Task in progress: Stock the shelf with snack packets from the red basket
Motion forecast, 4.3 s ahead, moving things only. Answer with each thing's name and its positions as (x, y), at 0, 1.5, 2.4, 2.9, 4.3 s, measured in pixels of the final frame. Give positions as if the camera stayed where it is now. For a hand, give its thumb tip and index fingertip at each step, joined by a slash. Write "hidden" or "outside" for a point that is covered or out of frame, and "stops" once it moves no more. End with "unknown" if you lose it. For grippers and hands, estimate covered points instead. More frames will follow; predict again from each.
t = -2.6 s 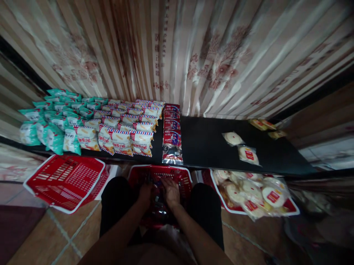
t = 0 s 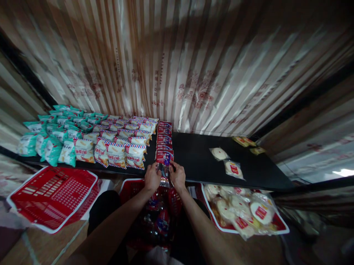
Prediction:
left hand: (158, 171)/(158, 164) (164, 170)/(164, 162) (164, 170)/(164, 161) (164, 169)/(164, 161) (151, 185)/(149, 176)
right hand: (171, 166)/(170, 162) (171, 167)/(170, 163) (167, 161)/(166, 158) (167, 161)/(166, 156) (176, 183)/(179, 179)

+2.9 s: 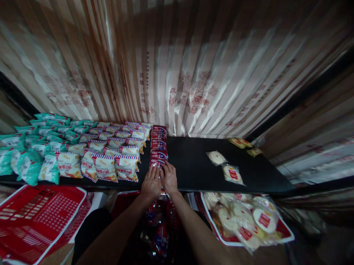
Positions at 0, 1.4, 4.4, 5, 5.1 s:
red and silver snack packet: hidden hidden (140, 233) (146, 241) (150, 236)
left hand: (159, 180)/(159, 170) (146, 200)/(143, 189) (133, 218)/(139, 234) (143, 241)/(141, 235) (147, 245)/(144, 238)
right hand: (162, 170)/(161, 165) (173, 196)/(176, 190) (142, 237)/(136, 238) (145, 251)/(147, 255) (151, 251)/(149, 247)

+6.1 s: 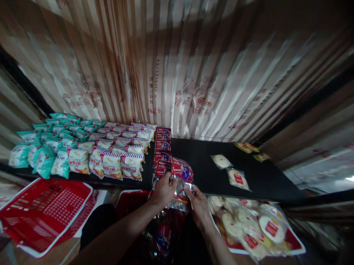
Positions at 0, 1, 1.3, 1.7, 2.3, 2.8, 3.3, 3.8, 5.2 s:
red and silver snack packet: (161, 174) (163, 182) (164, 177) (165, 180) hidden hidden hidden hidden hidden
red and silver snack packet: (180, 183) (175, 161) (178, 158) (173, 158) (163, 168) (161, 170) (161, 172) (162, 170) (163, 169)
left hand: (174, 178)/(175, 180) (156, 167)/(160, 167) (159, 167)/(161, 163) (162, 165)/(161, 161) (153, 174)/(153, 167) (152, 183)/(153, 174) (152, 182)/(153, 175) (157, 180)/(158, 171) (145, 231)/(147, 229)
right hand: (184, 186)/(183, 186) (180, 163)/(181, 166) (181, 158)/(183, 161) (176, 159)/(178, 162) (167, 167)/(167, 166) (168, 175)/(167, 168) (165, 175)/(167, 169) (162, 176)/(166, 169) (160, 222)/(160, 217)

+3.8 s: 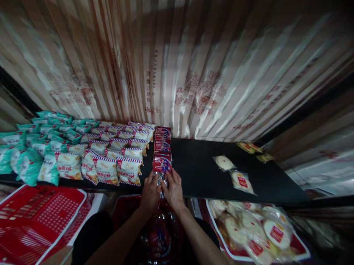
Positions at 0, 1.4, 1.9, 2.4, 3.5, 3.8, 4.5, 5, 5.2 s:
red and silver snack packet: hidden (149, 236) (153, 233) (144, 253) (176, 172) (170, 155) (163, 139) stops
left hand: (157, 185)/(158, 175) (144, 240)/(146, 238) unknown
right hand: (163, 180)/(166, 172) (161, 229)/(160, 223) (161, 231)/(156, 229) (146, 259)/(146, 245) (180, 169)/(180, 167) (173, 150)/(174, 146) (168, 142)/(166, 139) (166, 140)/(168, 135) (166, 139)/(168, 135)

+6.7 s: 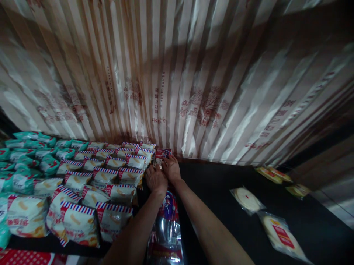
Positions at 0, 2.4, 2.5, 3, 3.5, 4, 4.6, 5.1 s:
left hand: (160, 173)/(157, 166) outside outside outside outside outside outside unknown
right hand: (164, 162)/(162, 158) outside outside outside outside unknown

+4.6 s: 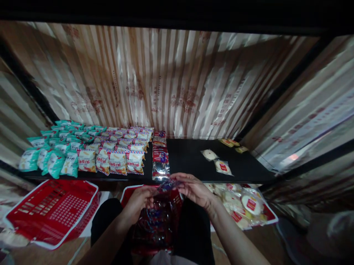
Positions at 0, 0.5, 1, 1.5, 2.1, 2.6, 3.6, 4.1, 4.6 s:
red and silver snack packet: (164, 188) (174, 177) (162, 174) (165, 170) (161, 151) (159, 150) stops
left hand: (154, 193)/(154, 192) (159, 190)/(160, 196) (172, 203)/(175, 193) (161, 176)/(159, 170) (158, 156)/(157, 152) (157, 156)/(156, 152) (162, 158)/(161, 152) (162, 161)/(161, 154) (162, 161)/(161, 153)
right hand: (176, 181)/(172, 179) (180, 179)/(180, 176) (169, 180)/(167, 177) (171, 169)/(171, 171) (167, 154)/(168, 149) (166, 154)/(166, 150) (167, 155)/(168, 152) (156, 147)/(154, 144) (157, 148)/(155, 144)

